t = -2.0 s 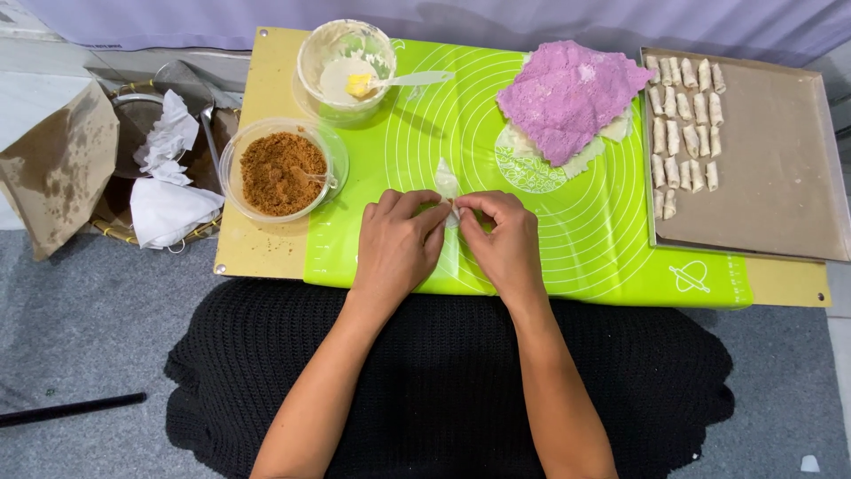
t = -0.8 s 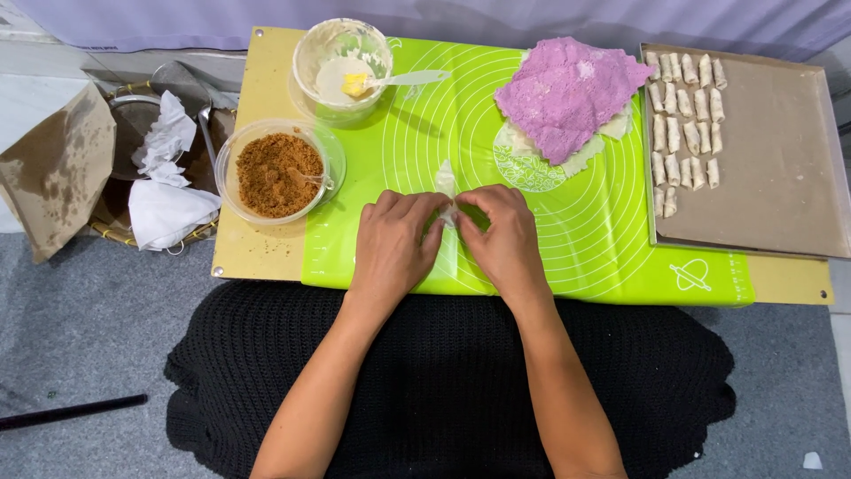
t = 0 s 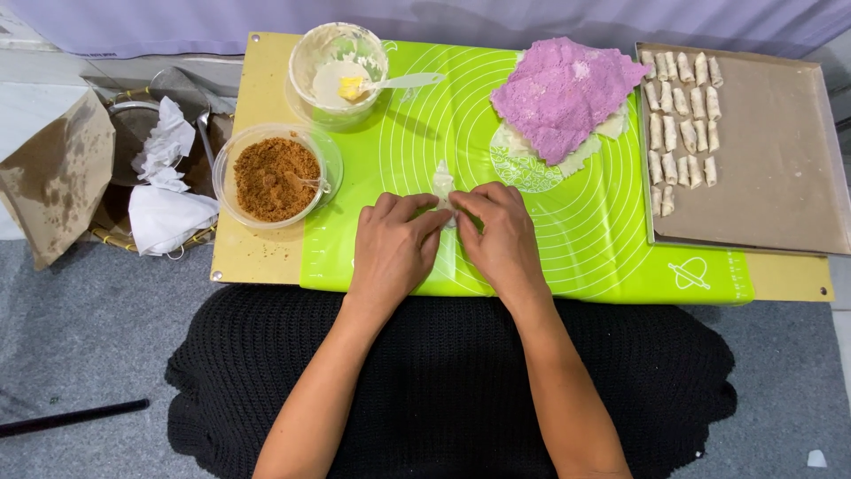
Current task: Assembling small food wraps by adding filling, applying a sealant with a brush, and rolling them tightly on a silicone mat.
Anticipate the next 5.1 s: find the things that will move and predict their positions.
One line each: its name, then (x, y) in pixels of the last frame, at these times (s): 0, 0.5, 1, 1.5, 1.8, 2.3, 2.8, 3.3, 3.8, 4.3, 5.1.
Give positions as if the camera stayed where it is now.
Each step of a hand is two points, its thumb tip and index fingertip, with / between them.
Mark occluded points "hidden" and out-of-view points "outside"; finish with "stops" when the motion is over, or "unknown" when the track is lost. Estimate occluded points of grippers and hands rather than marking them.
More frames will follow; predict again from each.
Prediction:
right hand: (462, 214)/(449, 198) (463, 218)/(452, 199) (466, 213)/(453, 196) (483, 211)/(469, 200) (468, 215)/(452, 205) (464, 215)/(453, 206) (457, 225)/(454, 227) (458, 218)/(460, 222) (461, 218)/(458, 219) (461, 218)/(458, 225) (465, 224)/(461, 222)

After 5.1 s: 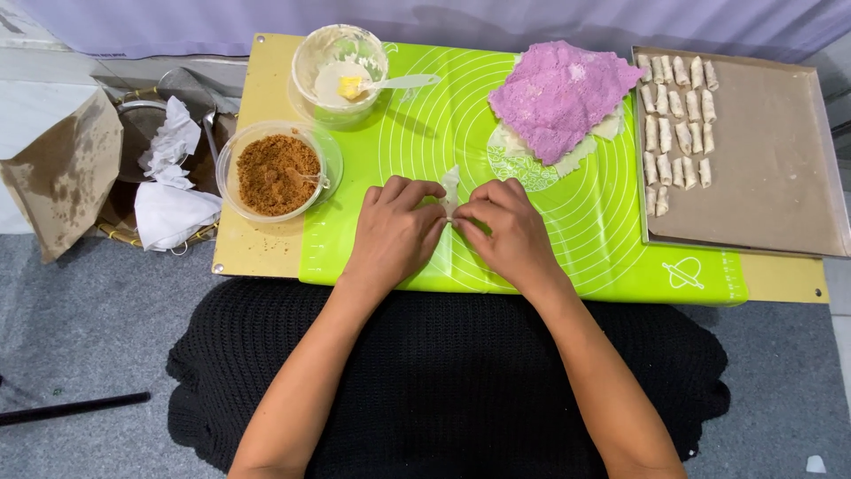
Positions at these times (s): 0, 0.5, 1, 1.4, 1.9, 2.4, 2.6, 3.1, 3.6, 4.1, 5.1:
right hand: (462, 221)/(458, 218) (459, 213)/(459, 220) (460, 220)/(458, 214) (463, 220)/(457, 221) (465, 216)/(459, 218) (462, 215)/(460, 216) (464, 215)/(460, 219) (464, 210)/(464, 220) (467, 215)/(464, 218) (468, 210)/(467, 216) (466, 203)/(463, 209)

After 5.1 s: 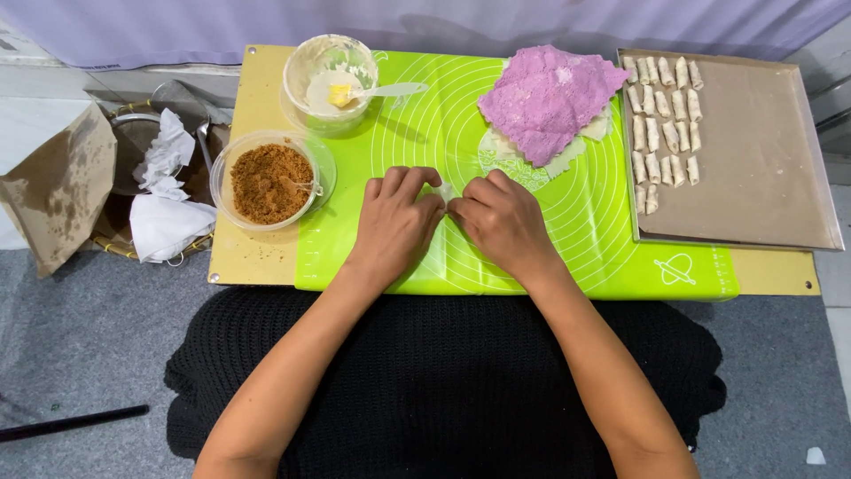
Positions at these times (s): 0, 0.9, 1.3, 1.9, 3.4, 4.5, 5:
right hand: (459, 203)/(456, 210) (458, 203)/(458, 214) (459, 210)/(457, 216) (460, 212)/(460, 217) (464, 224)/(465, 219) (460, 215)/(458, 218) (459, 216)/(460, 219)

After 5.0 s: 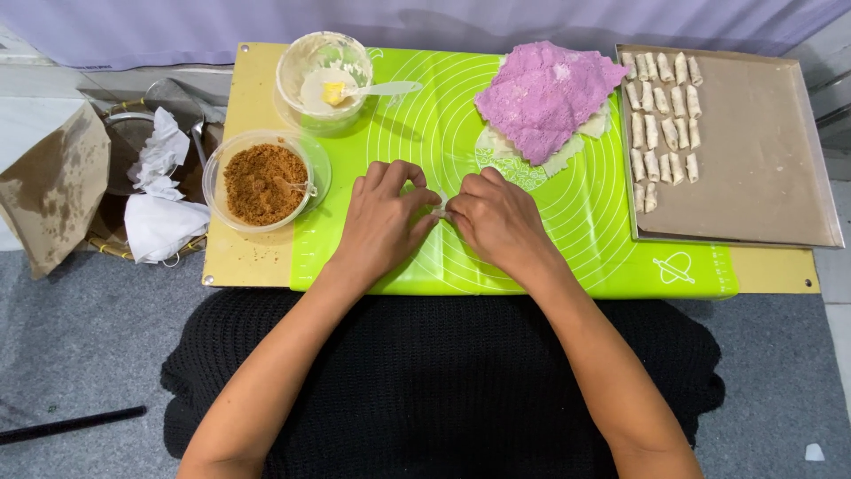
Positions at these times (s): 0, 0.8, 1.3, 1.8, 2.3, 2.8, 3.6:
small white pastry wrapper with filling: (441, 210) (444, 212) (443, 210) (446, 205) (442, 203) (446, 200) (440, 191)
left hand: (431, 218)/(433, 206) (438, 209)/(432, 215) (432, 217)/(432, 211) (435, 205)/(428, 214) (435, 206)/(431, 205) (436, 199)/(430, 204) (430, 193)/(430, 196)
right hand: (456, 214)/(457, 217) (456, 218)/(455, 219) (456, 212)/(461, 217) (461, 203)/(456, 200) (456, 201)/(454, 209) (462, 195)/(456, 192) (456, 190)/(455, 195)

